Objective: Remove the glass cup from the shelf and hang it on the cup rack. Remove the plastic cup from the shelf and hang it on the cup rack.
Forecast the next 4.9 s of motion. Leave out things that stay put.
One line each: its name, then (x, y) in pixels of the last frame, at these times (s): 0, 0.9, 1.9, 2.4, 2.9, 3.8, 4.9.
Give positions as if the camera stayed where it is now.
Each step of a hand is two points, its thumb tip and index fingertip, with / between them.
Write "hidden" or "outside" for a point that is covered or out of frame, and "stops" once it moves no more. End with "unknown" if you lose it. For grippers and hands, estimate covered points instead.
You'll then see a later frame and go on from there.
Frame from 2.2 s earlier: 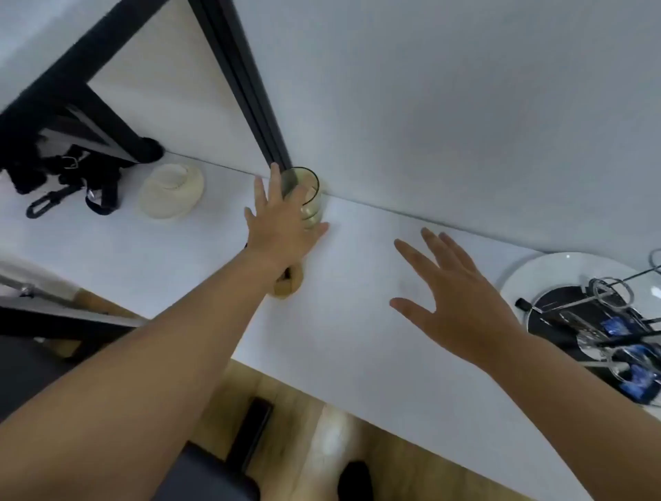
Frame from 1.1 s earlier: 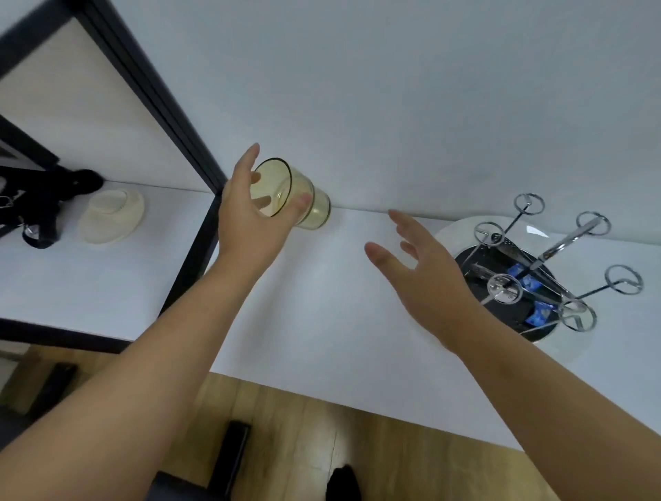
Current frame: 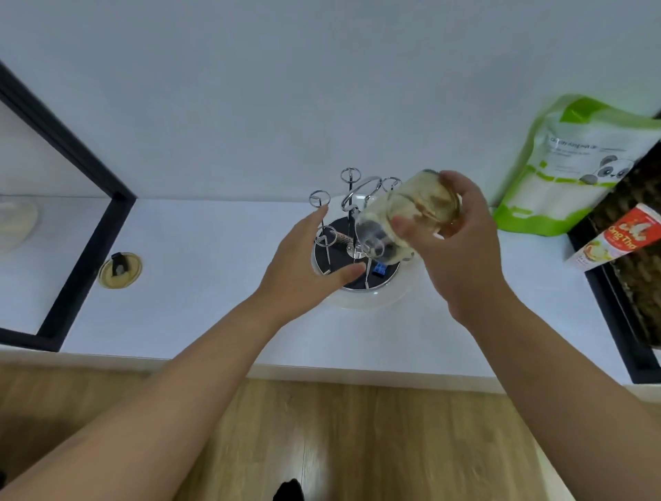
pale yellow glass cup: (409, 215) (372, 261) (400, 243) (400, 241) stops
left hand: (363, 266)/(327, 204) (344, 289)/(331, 216) (359, 279)/(351, 232) (356, 281)/(349, 226) (440, 147)/outside unknown
right hand: (395, 220)/(436, 176) (356, 276)/(375, 232) (385, 262)/(406, 214) (392, 262)/(411, 208) (518, 106)/outside unknown

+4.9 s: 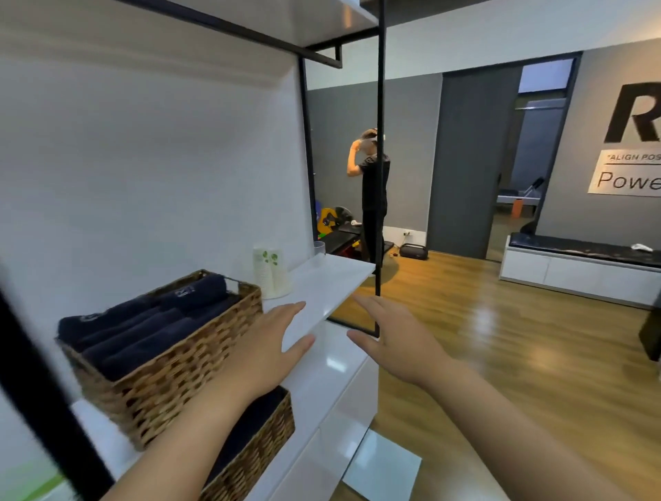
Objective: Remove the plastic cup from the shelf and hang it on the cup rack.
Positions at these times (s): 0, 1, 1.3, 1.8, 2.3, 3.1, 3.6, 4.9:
clear plastic cup with panda print: (318, 251) (318, 251) (318, 251) (318, 251) (322, 245) (338, 249) (243, 318) outside
left hand: (312, 332)/(302, 298) (347, 238)/(335, 228) (340, 239)/(325, 231) (330, 245)/(311, 235) (332, 239)/(311, 227) (361, 234)/(327, 218) (269, 286)/(213, 288) outside
right hand: (350, 328)/(355, 290) (363, 235)/(366, 224) (356, 234)/(357, 224) (337, 237)/(340, 231) (332, 240)/(338, 229) (345, 264)/(338, 244) (270, 340)/(244, 297) outside

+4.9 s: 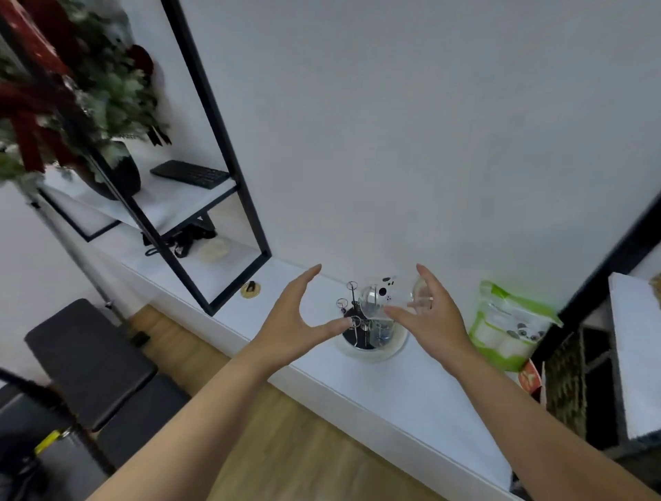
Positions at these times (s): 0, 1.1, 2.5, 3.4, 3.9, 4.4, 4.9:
clear plastic cup with panda print: (395, 296) (356, 326) (360, 332) (374, 333) stops
left hand: (351, 321)/(322, 265) (347, 342)/(342, 312) (343, 325)/(347, 297) (346, 322)/(349, 301) (346, 325)/(348, 303) (343, 323)/(345, 300) (355, 282)/(362, 251)
right hand: (384, 306)/(414, 263) (347, 331)/(364, 299) (357, 343)/(360, 303) (368, 335)/(380, 314) (368, 335)/(382, 313) (364, 337)/(384, 312) (380, 296)/(405, 262)

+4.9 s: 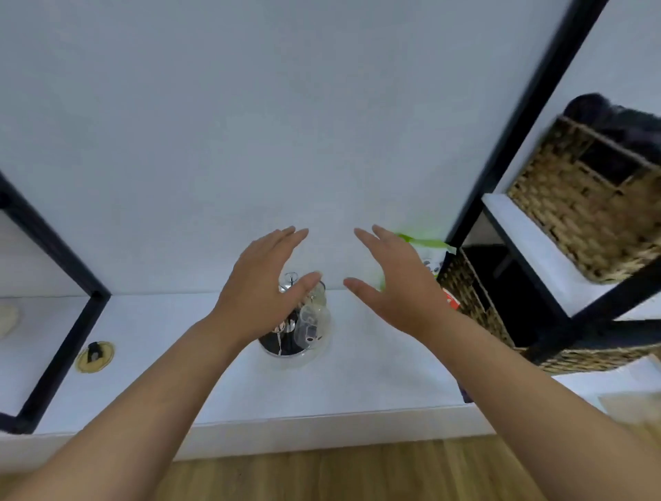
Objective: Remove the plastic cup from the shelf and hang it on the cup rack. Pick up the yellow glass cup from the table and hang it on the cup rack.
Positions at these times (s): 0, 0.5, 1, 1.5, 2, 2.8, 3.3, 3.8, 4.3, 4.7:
left hand: (315, 271)/(305, 228) outside unknown
right hand: (347, 278)/(359, 227) outside unknown

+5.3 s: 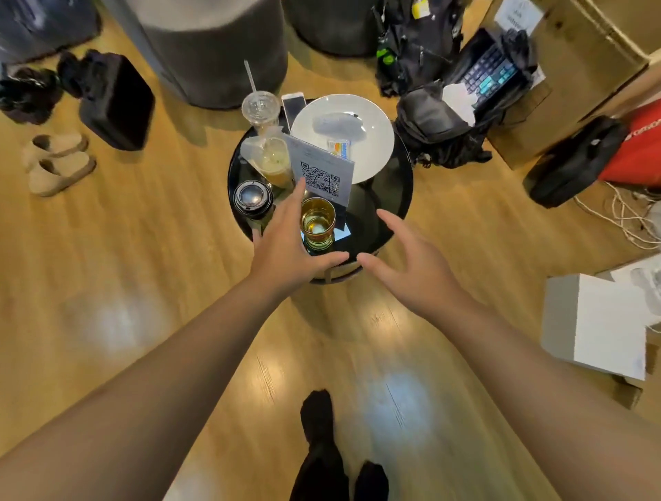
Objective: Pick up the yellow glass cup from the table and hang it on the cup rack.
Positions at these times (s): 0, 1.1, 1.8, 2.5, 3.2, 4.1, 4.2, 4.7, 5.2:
amber glass cup with brown sleeve: (317, 222) (319, 222) outside hidden hidden hidden hidden hidden hidden
left hand: (352, 253)/(300, 176) (331, 236)/(316, 193) outside unknown
right hand: (362, 253)/(382, 208) (339, 227)/(359, 190) unknown

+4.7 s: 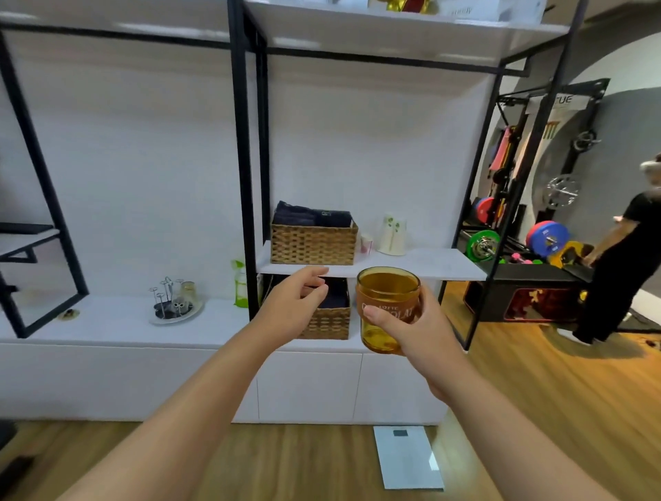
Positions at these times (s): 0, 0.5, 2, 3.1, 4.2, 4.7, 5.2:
amber glass cup with brown sleeve: (388, 309) (317, 239) (102, 183) (143, 234) (156, 286) (158, 293) (159, 298)
left hand: (324, 283)/(328, 265) (273, 237)/(276, 226) (114, 179)/(101, 152) (134, 230)/(134, 227) (159, 296)/(153, 284) (161, 300)/(158, 291) (162, 305)/(159, 296)
right hand: (365, 307)/(394, 275) (302, 236)/(322, 218) (94, 188)/(104, 175) (149, 235)/(151, 234) (145, 284)/(161, 281) (149, 291)/(163, 288) (149, 297)/(167, 293)

